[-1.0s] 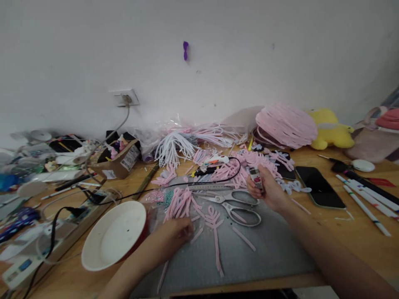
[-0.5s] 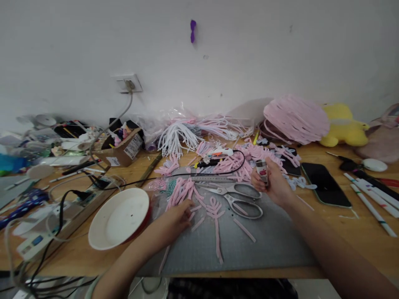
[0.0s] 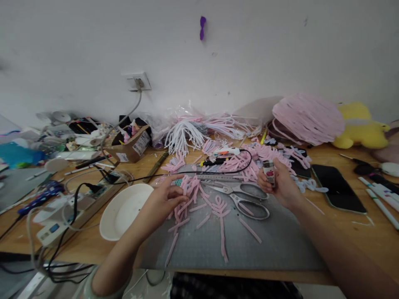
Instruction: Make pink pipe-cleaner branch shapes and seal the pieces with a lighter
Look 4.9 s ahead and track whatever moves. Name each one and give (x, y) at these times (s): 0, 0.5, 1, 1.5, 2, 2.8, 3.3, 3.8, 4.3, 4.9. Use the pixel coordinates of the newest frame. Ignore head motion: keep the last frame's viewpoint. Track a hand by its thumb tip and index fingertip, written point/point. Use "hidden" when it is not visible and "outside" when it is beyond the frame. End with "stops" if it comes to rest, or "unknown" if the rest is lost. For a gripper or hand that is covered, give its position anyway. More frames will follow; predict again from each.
small lighter: (269, 173) (267, 174) (269, 170) (280, 170) (281, 170) (279, 172) (279, 173) (282, 168) (276, 162) (244, 150)
short pink pipe-cleaner piece: (198, 208) (200, 206) (247, 157) (259, 161) (262, 162) (264, 165) (264, 165) (262, 165) (248, 150) (225, 135)
left hand: (187, 197)/(185, 179) (199, 212)/(196, 211) (249, 158)/(250, 157) (265, 162)/(260, 162) (263, 163)/(264, 165) (263, 165)/(263, 169) (261, 165)/(263, 168) (266, 165)/(266, 169) (252, 149)/(250, 152) (224, 135)/(226, 136)
right hand: (269, 158)/(267, 182) (266, 161)/(265, 184) (270, 158)/(272, 185) (280, 156)/(281, 181) (279, 158)/(283, 180) (275, 161)/(282, 181) (273, 162)/(279, 183) (289, 154)/(282, 180) (280, 143)/(269, 165) (245, 133)/(236, 154)

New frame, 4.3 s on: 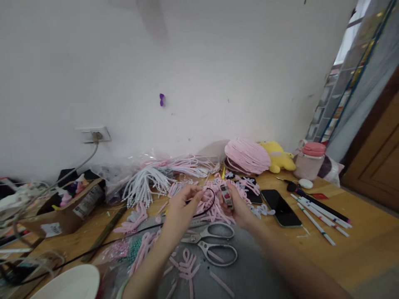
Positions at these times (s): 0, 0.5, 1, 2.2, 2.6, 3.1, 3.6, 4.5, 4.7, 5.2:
small lighter: (227, 197) (201, 191) hidden (219, 196) stops
short pink pipe-cleaner piece: (204, 191) (181, 181) (196, 187) (206, 195) (205, 195) (206, 195) (207, 195) (208, 193) (206, 193) (204, 193)
left hand: (203, 192)/(203, 194) (179, 183)/(181, 183) (196, 189)/(197, 189) (208, 198)/(207, 201) (204, 195)/(205, 196) (203, 196)/(205, 196) (204, 196)/(205, 198) (203, 195)/(205, 196) (203, 195)/(204, 196) (200, 195)/(202, 194)
right hand: (226, 181)/(223, 201) (199, 177)/(195, 197) unknown

